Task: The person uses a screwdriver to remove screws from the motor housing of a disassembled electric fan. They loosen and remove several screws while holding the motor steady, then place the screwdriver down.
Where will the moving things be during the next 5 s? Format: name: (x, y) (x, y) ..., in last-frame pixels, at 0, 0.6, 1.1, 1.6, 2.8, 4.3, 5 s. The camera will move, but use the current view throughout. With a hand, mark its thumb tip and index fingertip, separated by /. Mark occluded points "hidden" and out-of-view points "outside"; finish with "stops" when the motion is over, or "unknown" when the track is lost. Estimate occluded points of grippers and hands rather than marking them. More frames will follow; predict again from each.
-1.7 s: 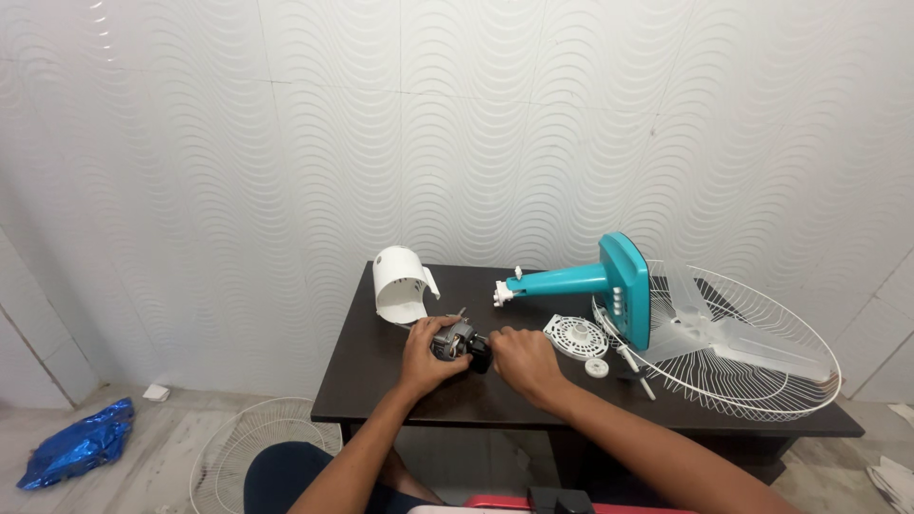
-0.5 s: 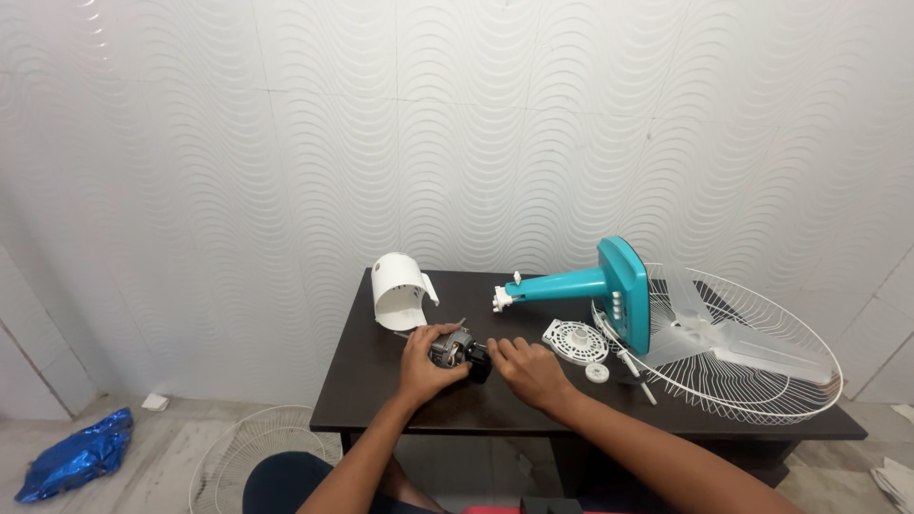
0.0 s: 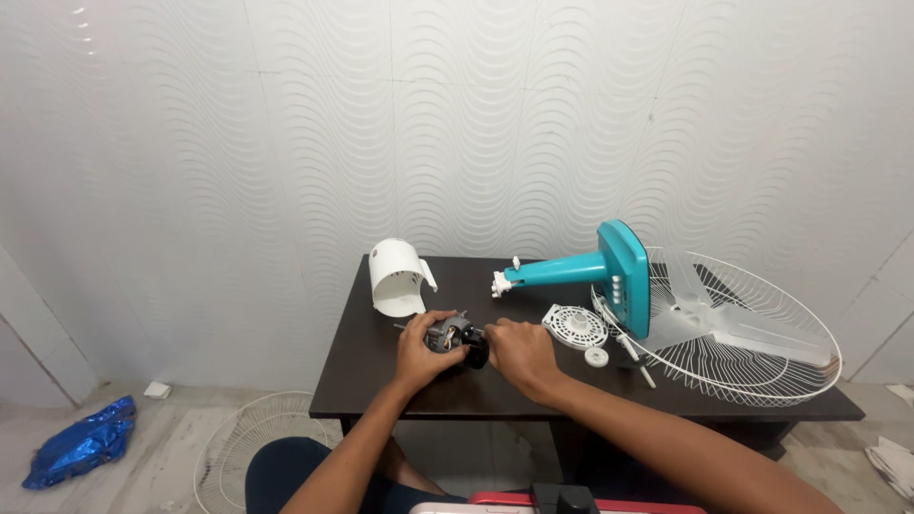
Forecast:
right hand: (488, 337)/(492, 338) (489, 336)/(494, 338) (495, 341)/(492, 327) (492, 338)/(491, 333) (502, 356)/(493, 339) (488, 340)/(492, 354) (491, 342)/(492, 357)

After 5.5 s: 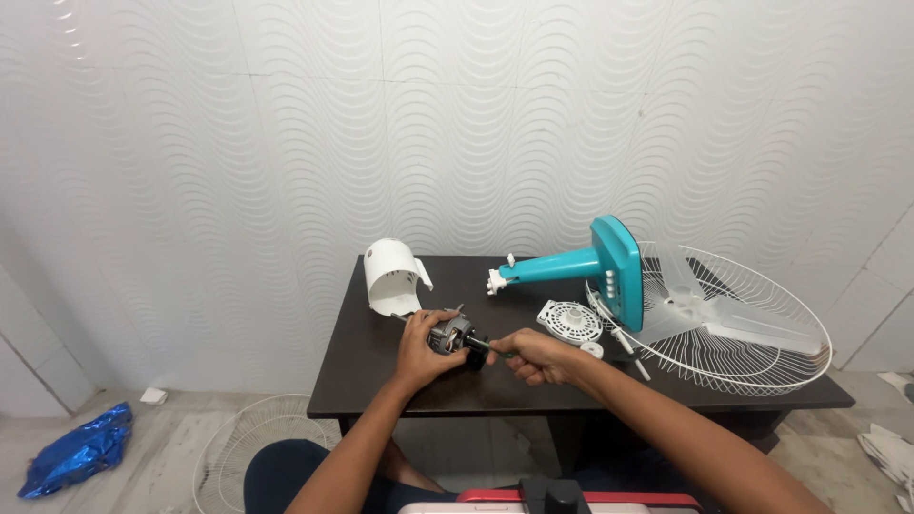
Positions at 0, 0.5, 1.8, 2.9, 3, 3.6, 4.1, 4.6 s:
gray metal fan motor: (451, 336) (449, 332) (450, 331) (455, 319) stops
left hand: (463, 353)/(453, 317) (462, 349)/(450, 312) (464, 347)/(452, 309) (468, 333)/(454, 299) stops
right hand: (496, 342)/(495, 359) (488, 341)/(490, 358) (494, 332)/(504, 333) (493, 331)/(491, 344) (492, 333)/(492, 344) (489, 339)/(493, 334) (484, 339)/(490, 328) (489, 334)/(501, 337)

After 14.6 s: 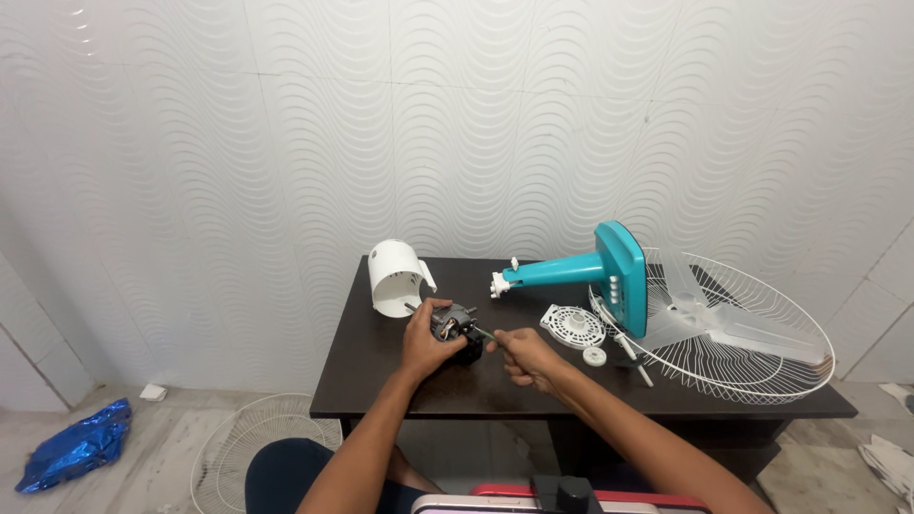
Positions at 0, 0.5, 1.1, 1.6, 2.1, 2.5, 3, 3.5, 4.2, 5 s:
right hand: (496, 331)/(492, 352) (490, 341)/(502, 345) (504, 332)/(499, 342) (500, 338)/(502, 328) (505, 334)/(512, 335) (511, 328)/(516, 331) (507, 335)/(518, 333) (513, 329)/(521, 342) (509, 333)/(512, 334) (512, 329)/(514, 346)

